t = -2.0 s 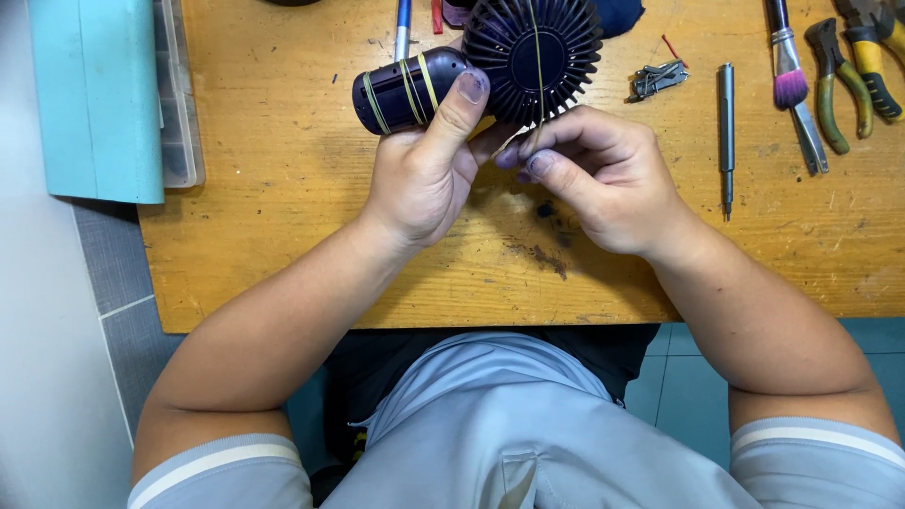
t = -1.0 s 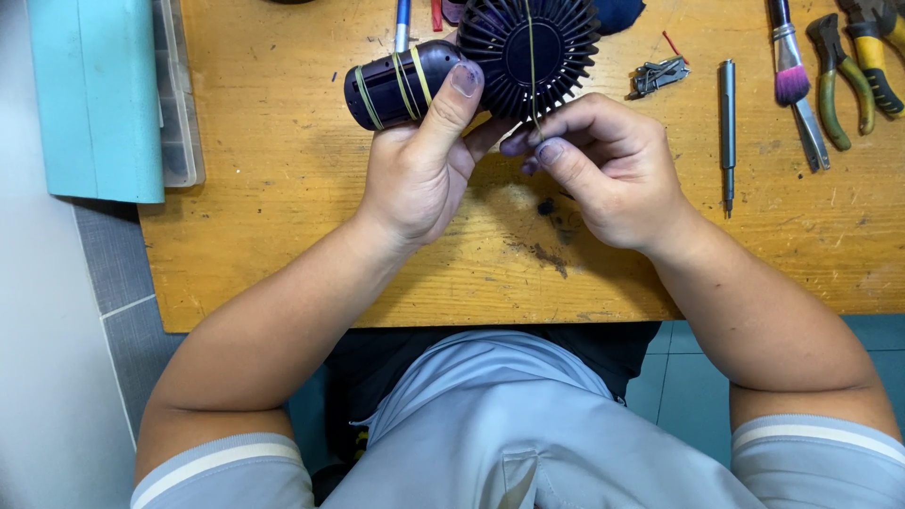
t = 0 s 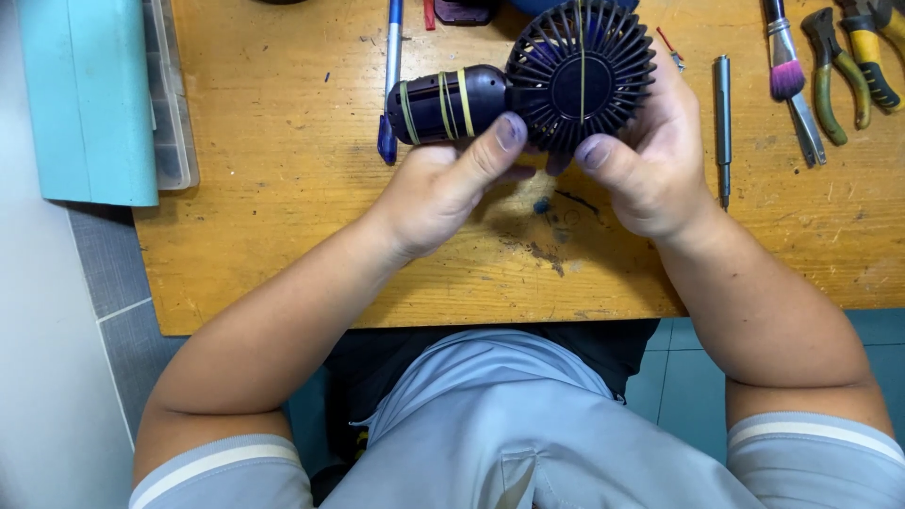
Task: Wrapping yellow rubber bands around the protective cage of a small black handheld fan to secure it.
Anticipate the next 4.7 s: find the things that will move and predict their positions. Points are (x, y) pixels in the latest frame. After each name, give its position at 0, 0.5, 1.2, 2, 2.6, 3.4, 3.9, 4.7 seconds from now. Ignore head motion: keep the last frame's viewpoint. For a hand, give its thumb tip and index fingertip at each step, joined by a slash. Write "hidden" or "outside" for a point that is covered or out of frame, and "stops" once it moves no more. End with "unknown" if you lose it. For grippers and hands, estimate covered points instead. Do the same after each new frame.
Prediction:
small black handheld fan: (544, 88) (545, 112) (517, 92) (490, 58) (475, 38) (475, 59) (524, 120) (566, 152)
yellow rubber band: (581, 85) (545, 130) (539, 111) (534, 93) (550, 106) (488, 124) (478, 128) (558, 177)
left hand: (518, 129)/(550, 145) (547, 198)/(553, 83) (519, 153)/(507, 28) (498, 112)/(499, 33) (487, 101)/(481, 17) (490, 126)/(423, 5) (532, 186)/(450, 70) (553, 216)/(577, 129)
right hand: (583, 144)/(581, 53) (569, 156)/(565, 85) (576, 197)/(578, 155) (610, 281)/(628, 190) (613, 221)/(666, 212) (862, 100)/(722, 98) (838, 133)/(583, 42) (583, 175)/(563, 105)

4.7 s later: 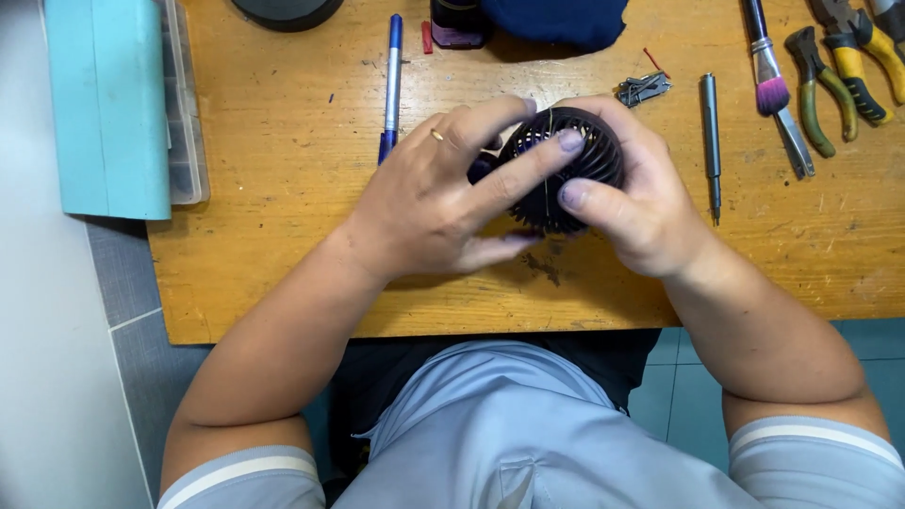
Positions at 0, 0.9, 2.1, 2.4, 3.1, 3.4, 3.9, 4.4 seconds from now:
small black handheld fan: (554, 167) (531, 225) (517, 175) (518, 160) (505, 105) (502, 110) stops
yellow rubber band: (547, 191) (520, 236) (541, 169) (533, 163) (511, 113) (512, 110) stops
left hand: (545, 228)/(562, 146) (500, 268)/(524, 227) (507, 216)/(511, 149) (515, 200)/(512, 132) (512, 137)/(501, 108) (505, 131)/(501, 100) (497, 126)/(504, 103) (498, 123)/(505, 99)
right hand: (570, 189)/(552, 123) (674, 178)/(514, 169) (643, 326)/(542, 200) (555, 327)/(532, 200) (572, 162)/(554, 159) (576, 152)/(589, 141) (577, 146)/(594, 137) (581, 121)/(598, 121)

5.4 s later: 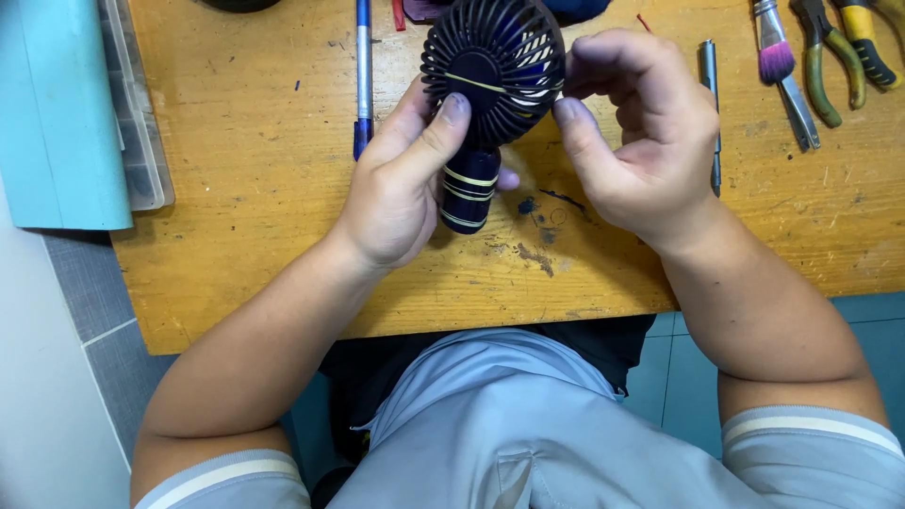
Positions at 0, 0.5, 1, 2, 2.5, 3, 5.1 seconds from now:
small black handheld fan: (486, 99) (484, 102) (477, 123) (481, 168) (465, 156) (479, 175) (517, 123)
yellow rubber band: (478, 83) (467, 90) (524, 130) (507, 187) (482, 183) (495, 209) (508, 128)
left hand: (462, 104)/(485, 79) (453, 105)/(485, 77) (467, 116)/(470, 90) (465, 149)/(492, 141) (447, 128)/(482, 140) (467, 152)/(493, 147) (506, 111)/(516, 85)
right hand: (562, 103)/(582, 49) (548, 114)/(562, 107) (606, 118)/(619, 108) outside outside unknown

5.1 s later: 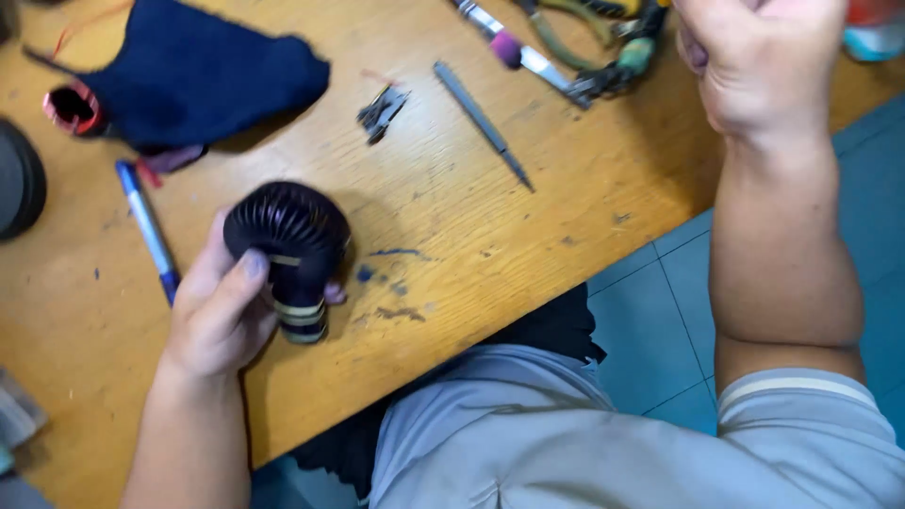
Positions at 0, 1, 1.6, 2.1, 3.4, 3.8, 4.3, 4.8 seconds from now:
small black handheld fan: (291, 252) (228, 215) (246, 223) (251, 223) (314, 285) (311, 295) (336, 351) (273, 243)
yellow rubber band: (284, 260) (218, 198) (247, 218) (248, 212) (320, 291) (313, 312) (330, 380) (294, 254)
yellow rubber band: hidden (344, 210) (341, 215) (358, 192) (379, 176) (386, 214) (388, 268) (387, 160)
blue and silver marker pen: (149, 230) (156, 193) (164, 238) (156, 248) stops
left hand: (262, 257)/(283, 216) (122, 236)/(163, 166) (163, 236)/(206, 186) (200, 236)/(214, 185) (284, 319)/(324, 265) (278, 335)/(321, 275) (281, 392)/(356, 303) (287, 281)/(268, 215)
right hand: outside/(698, 35) (361, 218)/(354, 204) (358, 220)/(341, 218) (369, 179)/(366, 172) (393, 171)/(399, 140) (396, 208)/(411, 230) (416, 255)/(389, 278) (387, 210)/(351, 124)

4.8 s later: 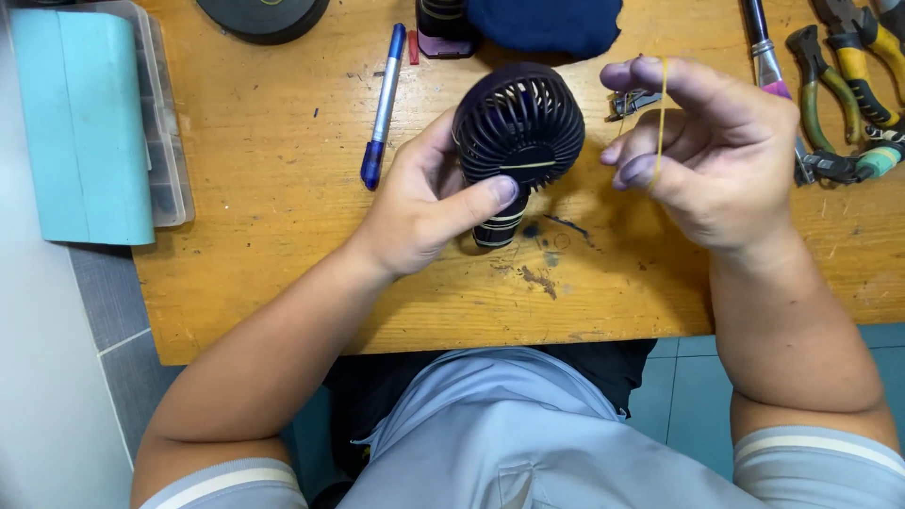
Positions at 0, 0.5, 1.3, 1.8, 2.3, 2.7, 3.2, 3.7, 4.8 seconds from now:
small black handheld fan: (515, 146) (549, 192) (539, 222) (512, 161) (509, 150) (510, 149) (514, 147) (517, 151) (521, 156)
yellow rubber band: (527, 165) (540, 223) (540, 242) (513, 163) (506, 145) (510, 141) (517, 143) (519, 148) (519, 134)
yellow rubber band: (660, 116) (582, 175) (558, 225) (517, 146) (504, 133) (508, 129) (513, 132) (511, 131) (514, 119)
left hand: (512, 187)/(519, 118) (545, 237)/(539, 134) (531, 260)/(558, 166) (510, 184)/(479, 79) (499, 167)/(459, 58) (505, 169)/(462, 55) (509, 171)/(469, 59) (511, 176)/(475, 59) (498, 176)/(477, 57)
right hand: (627, 164)/(642, 67) (571, 216)/(574, 137) (564, 253)/(548, 172) (560, 202)/(548, 157) (551, 188)/(557, 197) (554, 190)/(561, 192) (555, 205)/(551, 192) (565, 186)/(554, 182) (566, 176)/(558, 174)

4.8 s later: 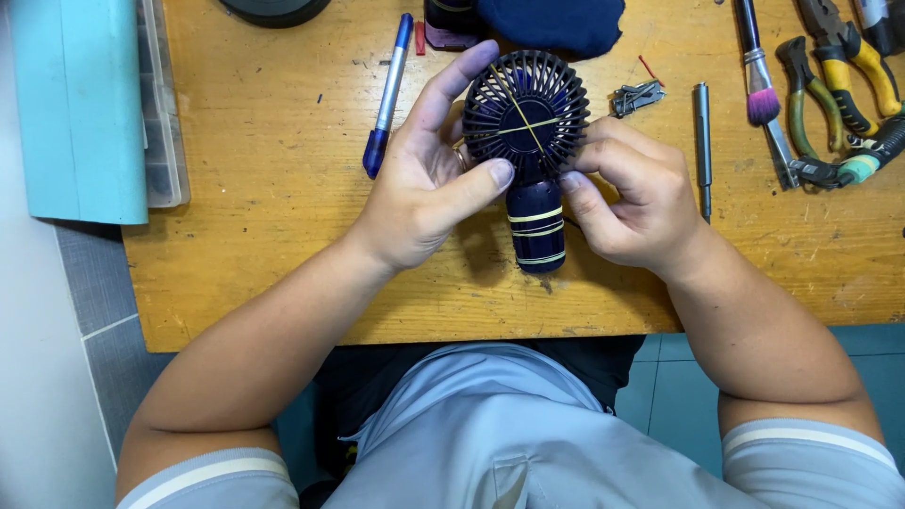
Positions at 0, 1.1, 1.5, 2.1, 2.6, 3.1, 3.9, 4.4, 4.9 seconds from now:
small black handheld fan: (527, 148) (528, 153) (525, 155) (522, 161) (518, 200) (519, 193) (520, 150) (524, 150) (517, 141)
yellow rubber band: (526, 127) (527, 143) (524, 139) (531, 158) (540, 205) (525, 211) (524, 140) (522, 141) (518, 129)
yellow rubber band: (520, 113) (519, 128) (518, 125) (541, 151) (562, 165) (554, 175) (517, 131) (514, 128) (511, 119)
left hand: (505, 167)/(487, 50) (512, 178)/(492, 61) (514, 174)/(490, 62) (520, 188)/(510, 82) (517, 231)/(535, 131) (527, 236)/(529, 137) (513, 172)/(476, 78) (510, 176)/(475, 73) (509, 164)/(465, 67)
right hand: (568, 171)/(560, 170) (564, 179)/(559, 179) (564, 187)/(565, 194) (573, 190)/(560, 191) (591, 232)/(550, 152) (575, 232)/(549, 169) (563, 197)/(562, 191) (563, 187)/(571, 183) (562, 183)/(568, 167)

